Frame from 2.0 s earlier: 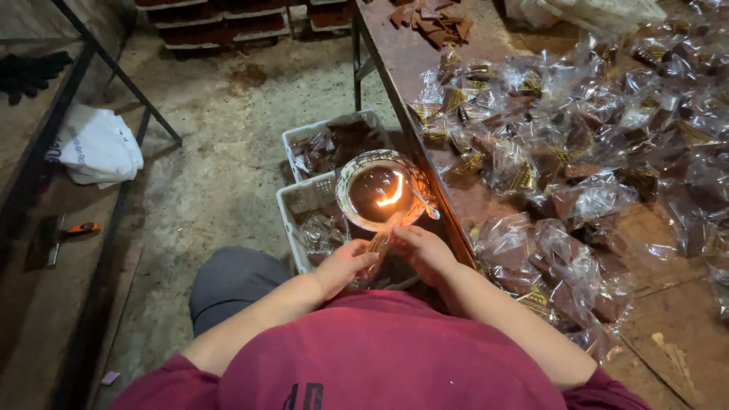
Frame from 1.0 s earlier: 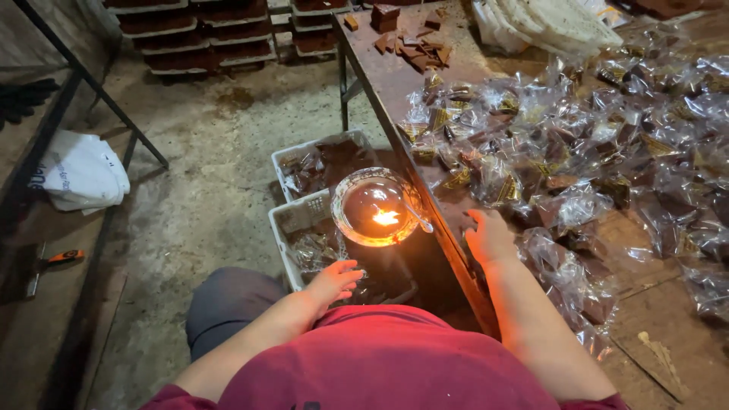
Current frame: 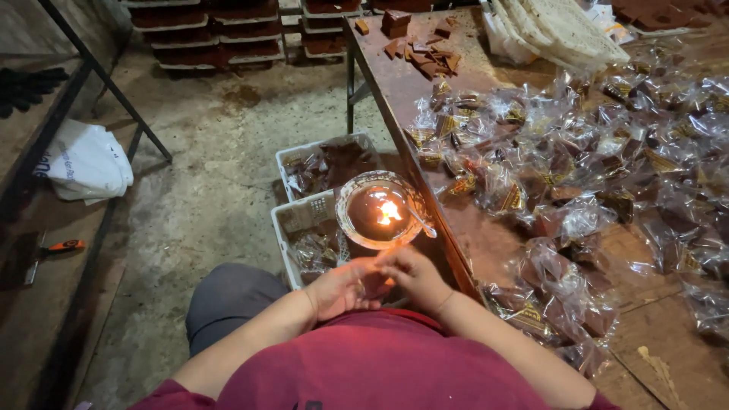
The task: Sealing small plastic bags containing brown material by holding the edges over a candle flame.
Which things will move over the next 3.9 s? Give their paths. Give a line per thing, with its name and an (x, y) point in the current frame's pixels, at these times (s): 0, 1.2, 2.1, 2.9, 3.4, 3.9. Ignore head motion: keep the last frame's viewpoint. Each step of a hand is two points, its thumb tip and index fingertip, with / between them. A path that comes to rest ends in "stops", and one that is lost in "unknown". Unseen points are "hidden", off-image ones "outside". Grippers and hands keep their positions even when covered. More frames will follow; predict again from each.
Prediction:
small clear bag of brown pieces: (374, 280) (361, 262) (374, 274) (378, 268) (379, 250) (374, 264)
left hand: (377, 265)/(389, 257) (362, 270)/(351, 260) (368, 265)/(366, 268) (393, 288)/(377, 272) (383, 259)/(383, 264) (374, 270)/(366, 249)
right hand: (375, 269)/(375, 264) (396, 247)/(394, 260) (388, 253)/(398, 221) (417, 231)/(417, 236) (408, 235)/(408, 234) (385, 270)/(388, 274)

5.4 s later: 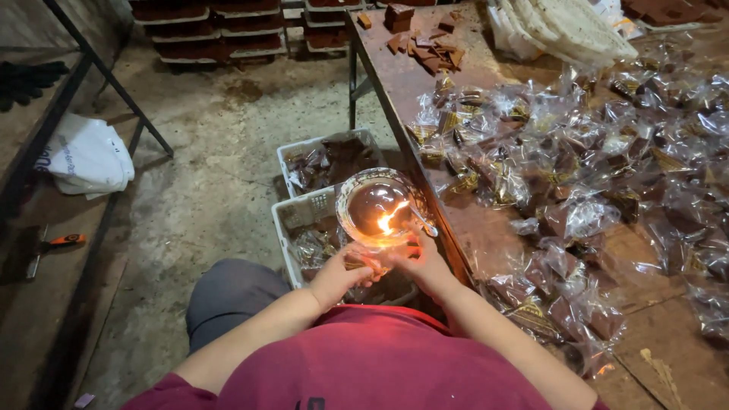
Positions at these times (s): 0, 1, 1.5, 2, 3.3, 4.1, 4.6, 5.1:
small clear bag of brown pieces: (374, 261) (372, 271) (374, 271) (376, 257) (370, 281) hidden hidden hidden
small clear bag of brown pieces: hidden hidden hidden hidden hidden (525, 205) (371, 286) (366, 250)
left hand: (373, 270)/(370, 251) (365, 262)/(362, 259) (383, 287)/(375, 273) (382, 275)/(378, 278) (371, 270)/(373, 265) (365, 271)/(360, 263) (372, 272)/(371, 275) (354, 258)/(349, 243)
right hand: (389, 257)/(410, 222) (389, 268)/(390, 263) (403, 238)/(402, 242) (426, 220)/(420, 216) (386, 248)/(392, 259) (504, 206)/(525, 186) (371, 309)/(367, 268) (417, 228)/(417, 226)

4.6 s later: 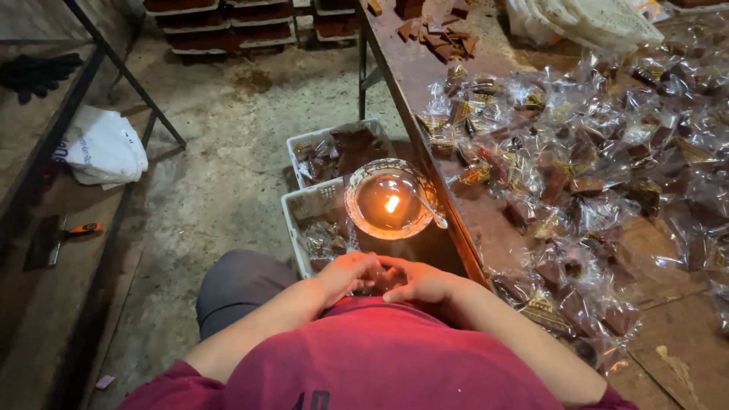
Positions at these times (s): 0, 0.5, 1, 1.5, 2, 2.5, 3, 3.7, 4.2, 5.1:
small clear bag of brown pieces: (382, 277) (377, 241) (376, 260) (384, 260) (378, 265) (389, 253) (386, 250) (369, 274) hidden hidden
small clear bag of brown pieces: (531, 216) (531, 216) (531, 216) (531, 216) (531, 216) (531, 216) (531, 216) (531, 216) (522, 217) (365, 244)
left hand: (383, 263)/(382, 266) (365, 249)/(360, 234) (373, 253)/(370, 245) (375, 253)/(373, 253) (398, 282)/(387, 253) (395, 262)/(390, 270) (391, 254)/(393, 263) (372, 256)/(369, 251) (370, 265)/(364, 259) (368, 256)/(355, 239)
right hand: (382, 300)/(377, 260) (428, 219)/(428, 218) (394, 255)/(382, 238) (396, 238)/(394, 224) (394, 240)/(395, 245) (436, 212)/(428, 209) (408, 225)/(400, 227) (436, 216)/(442, 212) (498, 223)/(504, 212) (399, 234)/(407, 236)

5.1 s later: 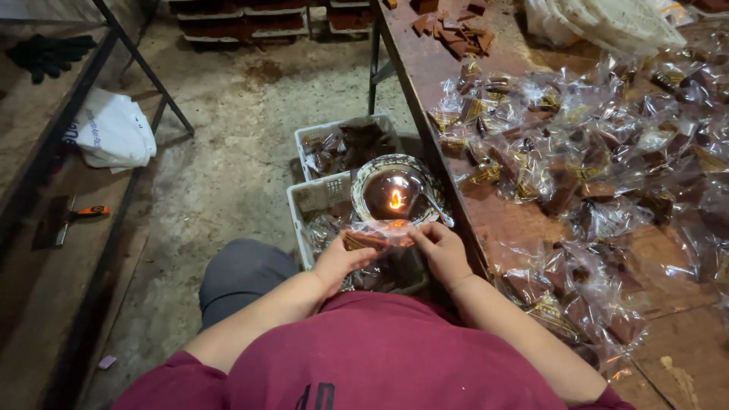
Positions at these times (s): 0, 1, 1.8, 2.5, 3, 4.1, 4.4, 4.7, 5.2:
small clear bag of brown pieces: (374, 239) (384, 251) (387, 242) (390, 256) hidden hidden hidden hidden hidden
small clear bag of brown pieces: hidden hidden hidden hidden hidden (390, 243) (386, 258) (384, 261) (391, 257)
left hand: (376, 251)/(363, 234) (373, 236)/(371, 233) (394, 245)/(398, 251) (391, 257)/(385, 235) (376, 254)/(360, 248) (382, 245)/(378, 232) (378, 250)/(379, 244) (381, 247)/(381, 250) (404, 276)/(391, 255)
right hand: (408, 230)/(415, 233) (403, 242)/(413, 248) (437, 213)/(433, 215) (394, 254)/(401, 266) (477, 195)/(489, 166) (426, 227)/(427, 223) (406, 243)/(417, 224) (389, 259)/(391, 236) (409, 231)/(412, 242)

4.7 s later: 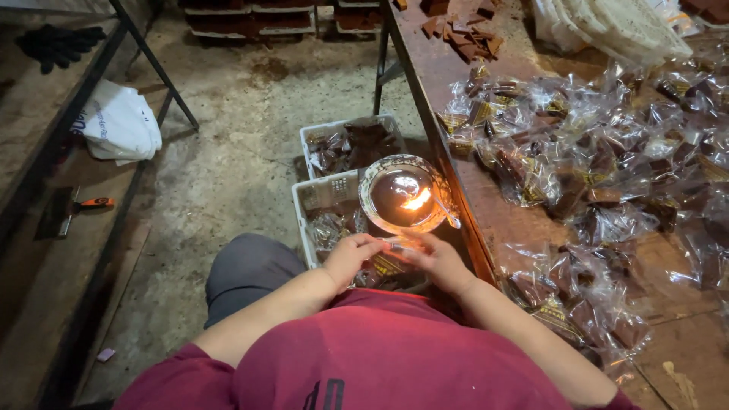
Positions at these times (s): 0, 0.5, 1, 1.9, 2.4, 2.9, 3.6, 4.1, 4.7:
small clear bag of brown pieces: (388, 257) (395, 254) (390, 233) hidden hidden hidden hidden hidden hidden
small clear bag of brown pieces: (529, 277) (529, 277) (529, 277) (511, 248) (500, 230) (389, 236) (396, 246) (386, 242) (398, 240)
left hand: (386, 244)/(385, 246) (408, 274)/(394, 253) (397, 235)/(394, 246) (380, 253)/(352, 243) (390, 240)/(393, 240) (375, 240)/(375, 228) (380, 242)/(377, 241) (364, 227)/(363, 227) (405, 269)/(407, 261)
right hand: (393, 256)/(395, 233) (414, 229)/(417, 240) (435, 218)/(432, 220) (443, 226)/(448, 225) (494, 217)/(493, 218) (421, 233)/(408, 236) (423, 230)/(441, 191) (411, 239)/(419, 249) (449, 210)/(444, 223)

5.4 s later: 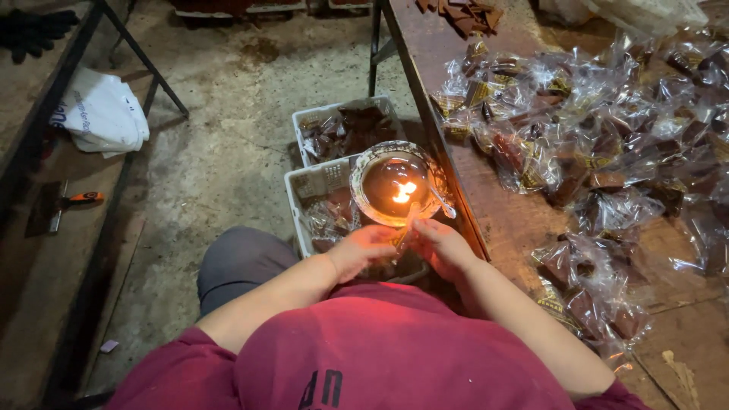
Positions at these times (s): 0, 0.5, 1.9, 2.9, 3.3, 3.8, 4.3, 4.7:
small clear bag of brown pieces: (402, 236) (369, 246) hidden hidden hidden hidden hidden hidden
small clear bag of brown pieces: hidden hidden hidden (513, 185) (395, 232) (394, 245) stops
heap of filled clear plastic bags: (615, 136) (615, 136) (609, 174) stops
left hand: (401, 252)/(400, 233) (368, 231)/(360, 226) (267, 244)/(243, 236) (366, 217)/(378, 213) (384, 239)/(380, 221) (382, 235)/(383, 232) (382, 239)/(381, 232) (386, 241)/(382, 229)
right hand: (412, 222)/(412, 227) (413, 220)/(415, 227) (529, 192)/(553, 184) (546, 182)/(536, 185) (440, 222)/(439, 210) (416, 230)/(424, 225) (411, 240)/(411, 238) (399, 239)/(435, 197)

